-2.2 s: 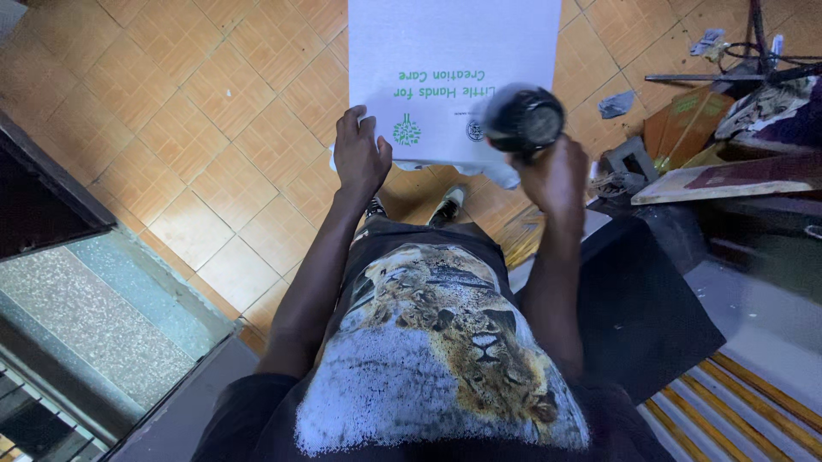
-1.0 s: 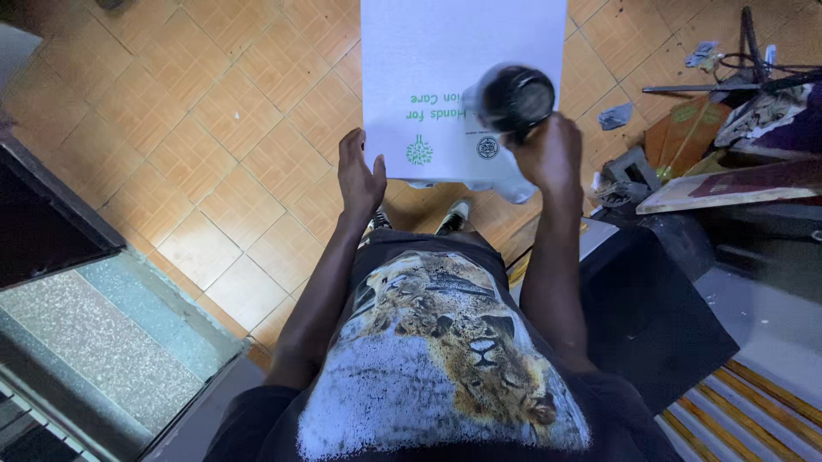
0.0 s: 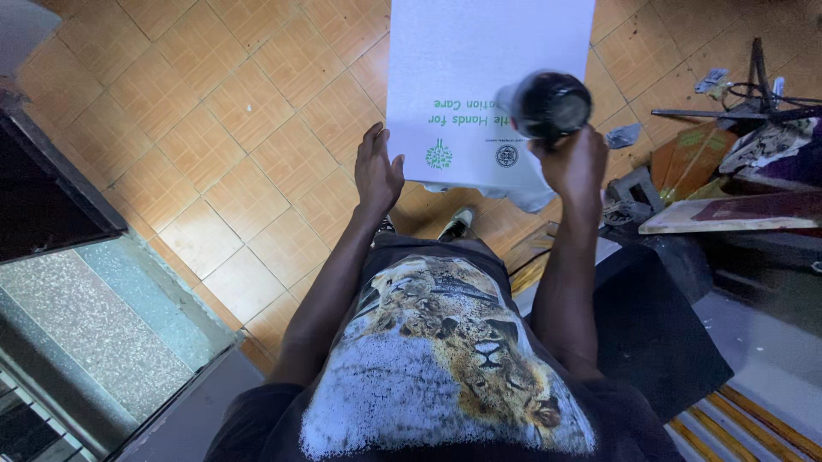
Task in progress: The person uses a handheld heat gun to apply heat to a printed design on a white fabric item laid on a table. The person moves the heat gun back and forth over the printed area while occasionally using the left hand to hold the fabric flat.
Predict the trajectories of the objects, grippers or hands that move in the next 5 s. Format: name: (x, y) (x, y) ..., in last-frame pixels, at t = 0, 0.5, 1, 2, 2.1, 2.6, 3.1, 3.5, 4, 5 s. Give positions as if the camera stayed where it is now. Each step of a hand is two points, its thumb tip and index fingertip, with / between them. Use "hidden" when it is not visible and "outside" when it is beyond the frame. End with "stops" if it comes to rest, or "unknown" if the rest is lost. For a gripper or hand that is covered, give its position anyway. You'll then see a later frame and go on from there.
black hair dryer (heat gun): (551, 107) (491, 113) (533, 108) (529, 124) (557, 124) (534, 156) (540, 163) (468, 156) (427, 163) (423, 141)
left hand: (402, 159)/(387, 132) (400, 160)/(385, 133) (397, 154)/(384, 134) (393, 154)/(390, 134) (393, 155)/(391, 136) (394, 155)/(389, 138) (382, 159)/(375, 139) (374, 164)/(374, 152) (456, 200)/(449, 185) (458, 179)/(451, 182)
right hand: (534, 148)/(551, 143) (492, 147)/(505, 139) (524, 147)/(544, 140) (518, 165)/(538, 156) (541, 166)/(563, 160) (525, 186)/(546, 182) (531, 196)/(553, 192) (472, 192)/(486, 182) (437, 202)/(447, 196) (463, 140)/(508, 100)

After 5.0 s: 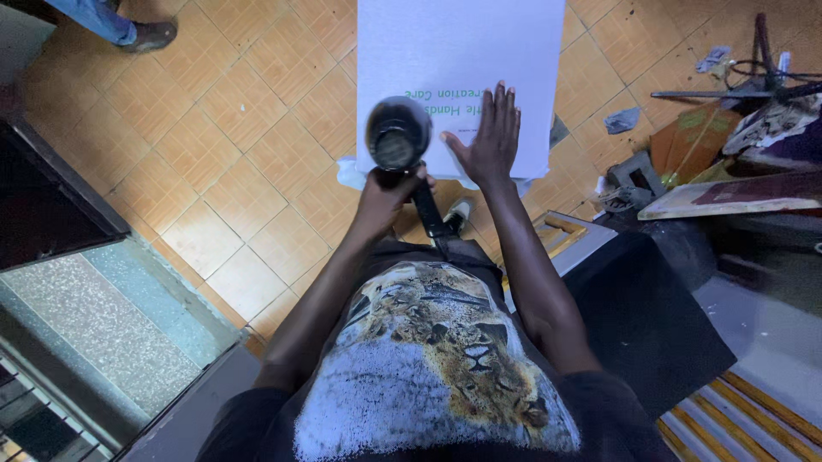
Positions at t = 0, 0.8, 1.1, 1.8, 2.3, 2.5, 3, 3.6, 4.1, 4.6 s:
black hair dryer (heat gun): (398, 135) (486, 133) (421, 136) (492, 108) (419, 134) (398, 126) (503, 113) (567, 152) (517, 145) (471, 154)
left hand: (435, 172)/(429, 175) (492, 181)/(490, 183) (455, 176)/(444, 187) (510, 153)/(499, 160) (460, 173)/(449, 179) (439, 158)/(432, 163) (498, 161)/(491, 165) (445, 161)/(434, 125) (404, 143)/(379, 115) (365, 155)/(365, 131)
right hand: (445, 131)/(488, 89) (488, 130)/(515, 93) (452, 133)/(499, 85) (479, 137)/(527, 93) (454, 144)/(509, 99) (442, 145)/(487, 106) (502, 150)/(497, 138) (524, 184)/(544, 186) (510, 183)/(521, 177) (466, 194)/(474, 181)

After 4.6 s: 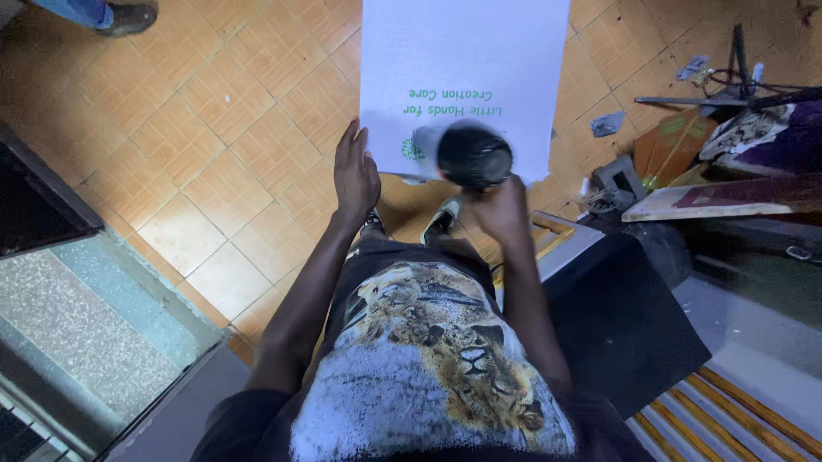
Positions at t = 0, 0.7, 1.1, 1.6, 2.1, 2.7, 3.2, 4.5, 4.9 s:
black hair dryer (heat gun): (473, 155) (501, 137) (535, 137) (485, 150) (515, 166) (557, 175) (581, 153) (518, 154) (545, 157)
white printed shirt on a platen: (462, 81) (456, 75) (378, 61) outside outside hidden hidden hidden hidden
white printed shirt on a platen: hidden hidden hidden hidden outside (695, 54) (560, 75) (523, 77) (526, 81)
left hand: (365, 153)/(366, 130) (399, 147)/(382, 117) (468, 169)/(467, 166) (417, 128)/(438, 131) (446, 139)/(457, 136) (499, 142)/(522, 146) (479, 178)/(479, 153) (419, 167)/(416, 146) (430, 165)/(430, 148)
right hand: (467, 195)/(475, 183) (487, 173)/(500, 170) (492, 172)/(493, 166) (456, 187)/(465, 176) (477, 185)/(488, 184) (531, 196)/(543, 195) (557, 187)/(575, 185) (518, 188)/(533, 186) (535, 191)/(554, 193)

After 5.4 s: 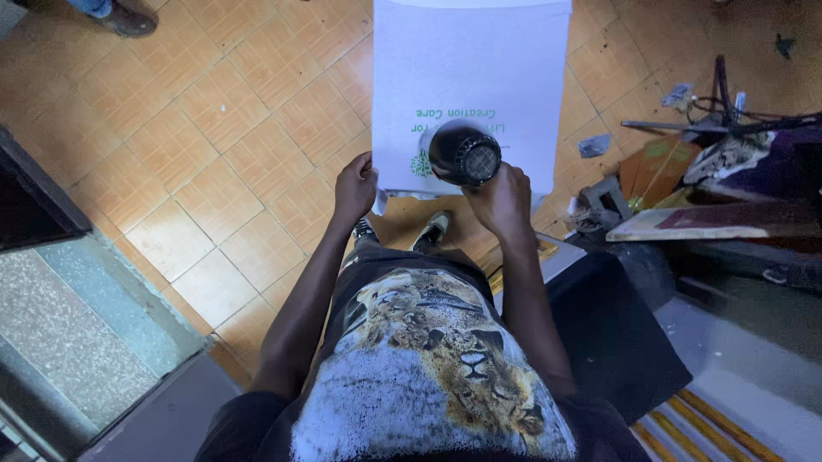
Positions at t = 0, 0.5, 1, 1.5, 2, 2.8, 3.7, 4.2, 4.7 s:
black hair dryer (heat gun): (464, 154) (429, 157) (447, 146) (514, 170) (553, 157) (532, 157) (411, 133) (514, 116) (418, 110)
white printed shirt on a platen: (467, 98) (438, 93) (418, 89) (454, 98) (465, 97) (444, 95) stops
left hand: (378, 169)/(379, 150) (343, 168)/(347, 149) (330, 162)/(338, 150) (382, 175)/(377, 158) (391, 177)/(379, 160) (368, 175)/(361, 160) (366, 173)/(363, 159) (370, 171)/(364, 160) (374, 171)/(366, 157)
right hand: (468, 188)/(484, 186) (433, 190)/(448, 189) (439, 179)/(459, 172) (499, 201)/(520, 194) (533, 193)/(552, 191) (510, 195)/(536, 189) (419, 164)/(435, 159) (501, 154)/(519, 155) (424, 145)/(438, 140)

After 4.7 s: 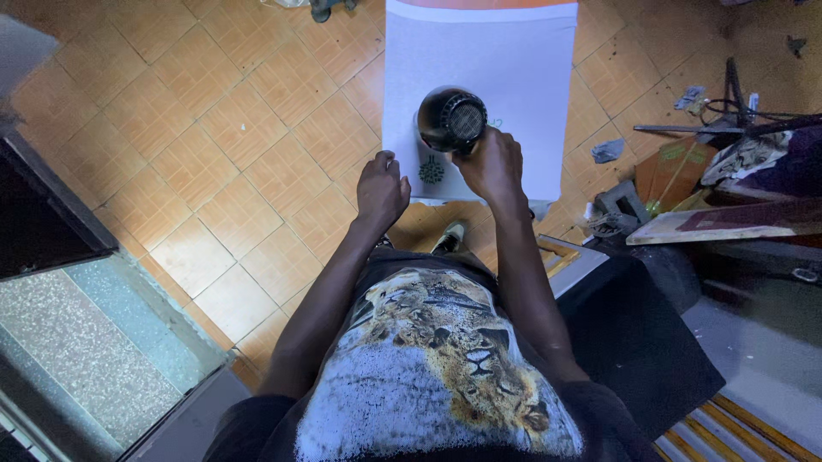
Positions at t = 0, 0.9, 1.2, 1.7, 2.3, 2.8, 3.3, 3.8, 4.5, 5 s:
black hair dryer (heat gun): (452, 121) (455, 136) (497, 130) (519, 139) (534, 141) (522, 141) (486, 152) (509, 164) (532, 173) (457, 171)
left hand: (404, 181)/(396, 168) (404, 183)/(391, 157) (402, 185)/(386, 156) (403, 186)/(388, 150) (408, 187)/(384, 146) (409, 187)/(386, 151) (398, 185)/(382, 157) (396, 184)/(384, 164) (386, 184)/(378, 169) (382, 186)/(374, 167)
right hand: (458, 153)/(471, 148) (461, 169)/(476, 161) (492, 167)/(507, 158) (506, 174)/(523, 173) (523, 179)/(541, 175) (513, 175)/(533, 174) (485, 186)/(500, 178) (501, 196)/(522, 193) (521, 206)/(541, 203) (465, 200)/(478, 193)

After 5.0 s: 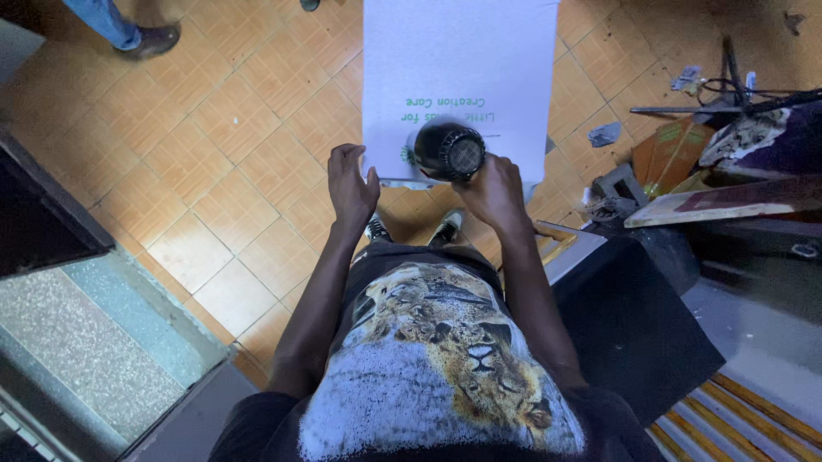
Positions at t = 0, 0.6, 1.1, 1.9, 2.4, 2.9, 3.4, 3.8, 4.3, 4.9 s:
black hair dryer (heat gun): (448, 151) (448, 161) (439, 154) (491, 141) (464, 148) (547, 129) (550, 150) (522, 147) (503, 149) (493, 117)
left hand: (373, 171)/(364, 151) (371, 175)/(360, 152) (374, 176)/(363, 150) (440, 206)/(440, 175) (395, 181)/(381, 161) (394, 179)/(372, 155) (403, 179)/(375, 157) (403, 167)/(379, 139) (400, 162)/(382, 136) (384, 151)/(368, 124)
right hand: (457, 181)/(470, 174) (457, 190)/(475, 182) (441, 187)/(466, 179) (483, 172)/(504, 167) (470, 178)/(485, 167) (528, 167)/(549, 163) (531, 184)/(558, 184) (518, 181)/(537, 176) (498, 183)/(513, 172) (473, 152)/(491, 148)

